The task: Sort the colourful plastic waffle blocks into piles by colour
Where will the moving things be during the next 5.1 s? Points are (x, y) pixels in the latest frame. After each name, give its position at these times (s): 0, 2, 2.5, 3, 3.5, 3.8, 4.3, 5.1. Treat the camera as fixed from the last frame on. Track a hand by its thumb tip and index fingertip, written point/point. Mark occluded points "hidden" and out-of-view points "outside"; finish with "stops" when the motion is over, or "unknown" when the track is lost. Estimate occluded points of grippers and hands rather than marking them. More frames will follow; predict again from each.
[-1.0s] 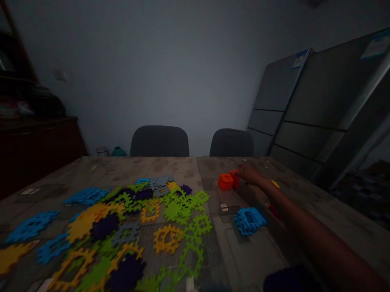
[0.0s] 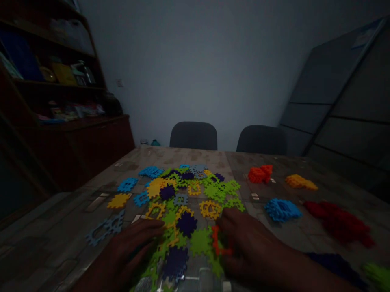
orange square frame block: (222, 241) hidden (261, 194) (261, 194) (261, 194) (261, 194) (261, 194) hidden
blue solid square block: hidden (129, 255) (129, 255) (132, 253) (136, 242) (140, 241) hidden hidden
left hand: (151, 246)/(163, 234) (135, 217)/(139, 206) (129, 219)/(137, 210) outside/(120, 285) (125, 276)/(132, 274) (143, 253)/(159, 221) (157, 253)/(169, 228) (153, 255)/(166, 230)
right hand: (223, 256)/(218, 235) (252, 201)/(243, 199) (215, 251)/(206, 253) (216, 260)/(201, 253) (212, 261)/(199, 256) (209, 258)/(197, 253) (212, 262)/(193, 249) (255, 192)/(257, 191)

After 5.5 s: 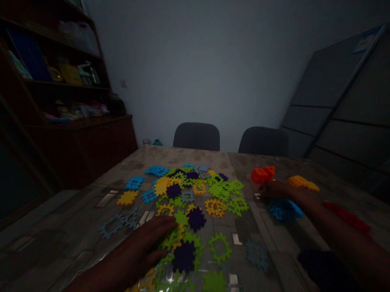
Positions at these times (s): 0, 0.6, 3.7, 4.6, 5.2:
purple hexagonal block: (196, 218) (196, 218) (196, 218) (210, 243) (213, 260)
purple square block: (184, 256) (184, 256) (184, 256) (184, 256) (181, 264)
left hand: (163, 247)/(175, 225) (162, 246)/(174, 225) (162, 233)/(168, 210) (150, 228)/(169, 222) (177, 278)/(187, 243)
right hand: (260, 194)/(260, 194) (260, 194)/(261, 194) (255, 159)/(251, 160) (212, 259)/(206, 225) (220, 284)/(214, 251)

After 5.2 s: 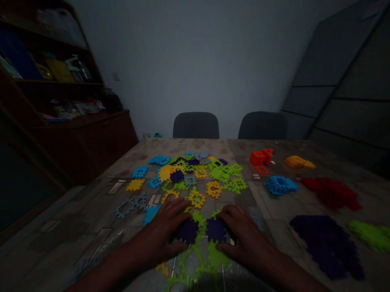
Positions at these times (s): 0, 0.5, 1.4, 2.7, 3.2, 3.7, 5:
purple hexagonal block: (216, 229) (219, 224) (199, 240) (233, 232) (229, 233) hidden (374, 275)
purple square block: (187, 231) (189, 234) (197, 244) (233, 233) (230, 234) hidden (368, 278)
purple hexagonal block: (177, 177) (177, 177) (177, 177) (201, 245) (201, 244) (200, 244) (370, 276)
left hand: (185, 243)/(192, 217) (190, 247)/(196, 220) (162, 189)/(165, 180) (192, 233)/(202, 217) (194, 264)/(204, 223) (181, 229)/(190, 217) (237, 272)/(256, 257)
right hand: (222, 245)/(216, 222) (220, 239)/(223, 225) (193, 266)/(196, 234) (232, 245)/(227, 222) (231, 245)/(224, 224) (195, 261)/(198, 234) (375, 290)/(354, 253)

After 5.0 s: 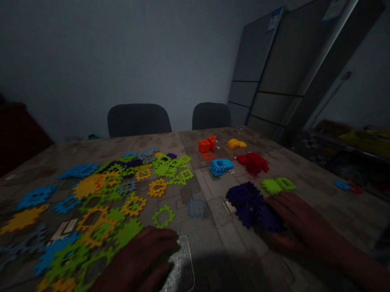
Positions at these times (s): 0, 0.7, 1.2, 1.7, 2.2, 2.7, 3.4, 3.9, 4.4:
purple hexagonal block: (268, 217) (264, 219) (256, 219) hidden hidden hidden hidden hidden hidden
purple square block: (268, 219) (264, 220) (256, 221) hidden hidden hidden hidden hidden hidden
purple hexagonal block: (267, 218) (263, 219) (255, 219) (253, 218) (250, 215) stops
left hand: (173, 269)/(189, 245) (234, 254)/(251, 225) (222, 243)/(239, 231) (220, 245)/(237, 236) (230, 200)/(229, 181) (226, 237)/(241, 230) (227, 240)/(242, 230) (223, 216)/(230, 209) (222, 236)/(235, 224)
right hand: (269, 227)/(260, 206) (268, 227)/(256, 208) (260, 228)/(248, 211) (259, 228)/(247, 204) (258, 220)/(249, 209) (261, 219)/(258, 214) (265, 218)/(263, 211) (261, 187)/(249, 181) (267, 190)/(258, 182)

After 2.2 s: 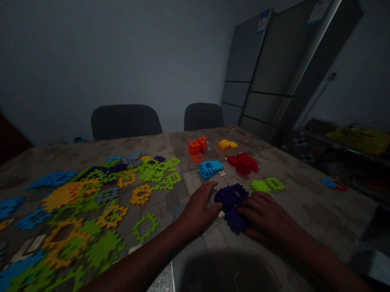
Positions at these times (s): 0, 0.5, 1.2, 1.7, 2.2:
left hand: (217, 204)/(216, 184) (212, 245)/(228, 236) (214, 248)/(229, 235) (208, 222)/(217, 215) (208, 244)/(221, 230)
right hand: (245, 224)/(236, 213) (248, 223)/(245, 218) (252, 222)/(251, 215) (249, 189)/(237, 184) (255, 192)/(246, 184)

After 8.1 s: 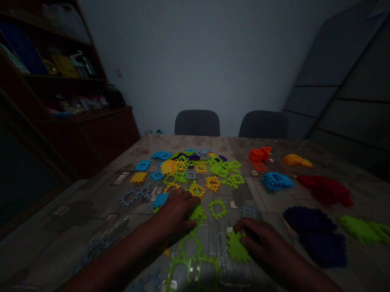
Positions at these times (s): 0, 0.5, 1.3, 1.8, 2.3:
green solid square block: (238, 246) (238, 246) (236, 246) (242, 254) (242, 254)
green solid hexagonal block: (197, 215) (230, 236) (235, 243) (241, 251) (242, 251)
left hand: (192, 224)/(200, 204) (222, 256)/(241, 217) outside/(223, 253) (190, 265)/(209, 243) (202, 291)/(213, 248)
right hand: (242, 238)/(237, 237) (255, 220)/(245, 215) (245, 262)/(226, 228) (253, 271)/(228, 235) (253, 269)/(228, 234)

